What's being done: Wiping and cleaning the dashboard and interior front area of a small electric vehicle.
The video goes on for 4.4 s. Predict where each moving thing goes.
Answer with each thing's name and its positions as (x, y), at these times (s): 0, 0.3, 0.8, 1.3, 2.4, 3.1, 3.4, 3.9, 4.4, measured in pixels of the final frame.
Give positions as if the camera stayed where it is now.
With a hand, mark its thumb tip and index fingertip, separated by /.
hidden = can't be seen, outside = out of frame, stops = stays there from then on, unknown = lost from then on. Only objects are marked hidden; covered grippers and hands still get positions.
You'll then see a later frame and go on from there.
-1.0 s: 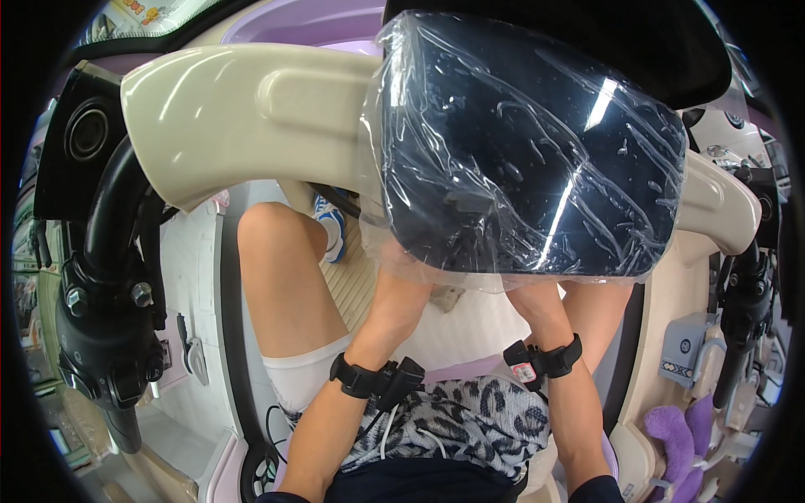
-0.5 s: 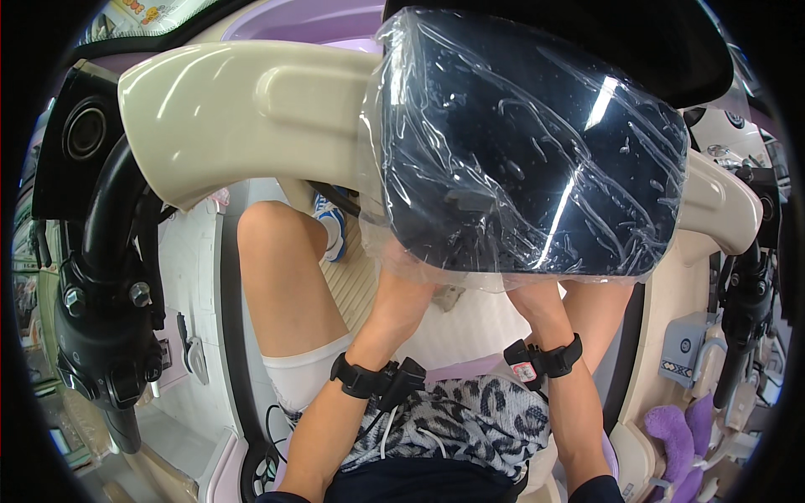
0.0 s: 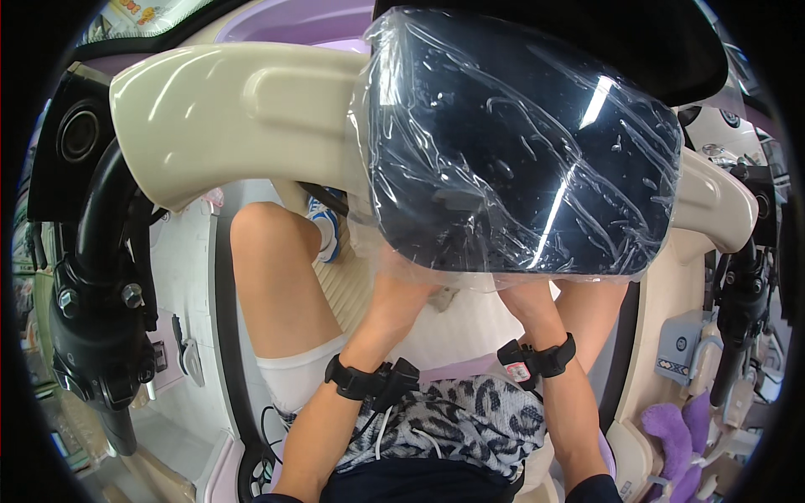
left hand: (447, 266)/(433, 227) (445, 270)/(430, 227) (440, 268)/(430, 231) (447, 267)/(444, 241) (440, 253)/(432, 220) (441, 255)/(436, 226) (445, 261)/(438, 227) (451, 266)/(440, 228) (453, 265)/(445, 237)
right hand: (487, 259)/(489, 236) (484, 260)/(490, 232) (487, 256)/(486, 239) (486, 259)/(485, 240) (491, 254)/(495, 227) (491, 254)/(500, 221) (493, 255)/(494, 228) stops

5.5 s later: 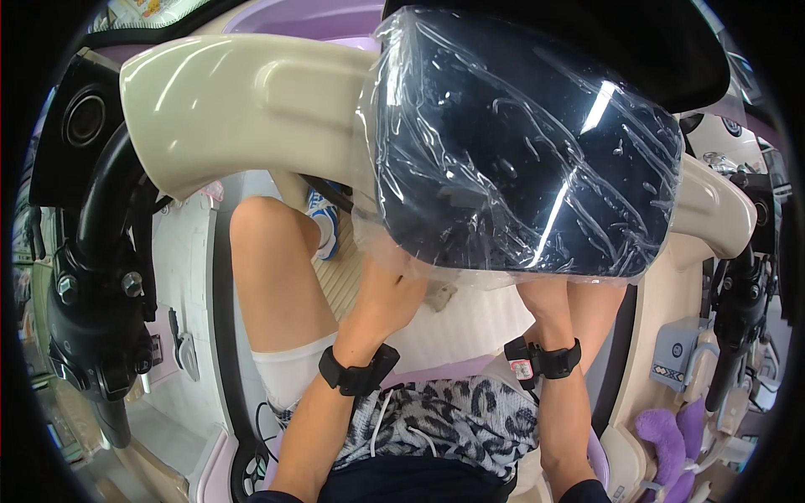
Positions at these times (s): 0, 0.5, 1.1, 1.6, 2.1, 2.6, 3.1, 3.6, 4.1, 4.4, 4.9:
small red-handled tool: hidden (429, 282) (429, 285) (432, 286) (437, 290) (444, 291) (446, 294) (438, 287) (431, 281) (416, 274) hidden
left hand: (413, 263)/(421, 230) (430, 257)/(437, 248) (448, 264)/(443, 250) (447, 263)/(442, 252) (441, 258)/(446, 264) (453, 262)/(451, 278) (453, 266)/(451, 260) (443, 260)/(438, 232) (429, 255)/(439, 254) (417, 258)/(421, 254) (401, 300)/(396, 283)
right hand: (511, 251)/(517, 227) (491, 255)/(492, 234) (493, 254)/(494, 247) (488, 253)/(492, 238) (484, 263)/(487, 235) (485, 258)/(487, 237) (483, 260)/(483, 240) (480, 254)/(481, 236) (485, 247)/(482, 235) (457, 269)/(453, 252) (437, 288)/(436, 273)

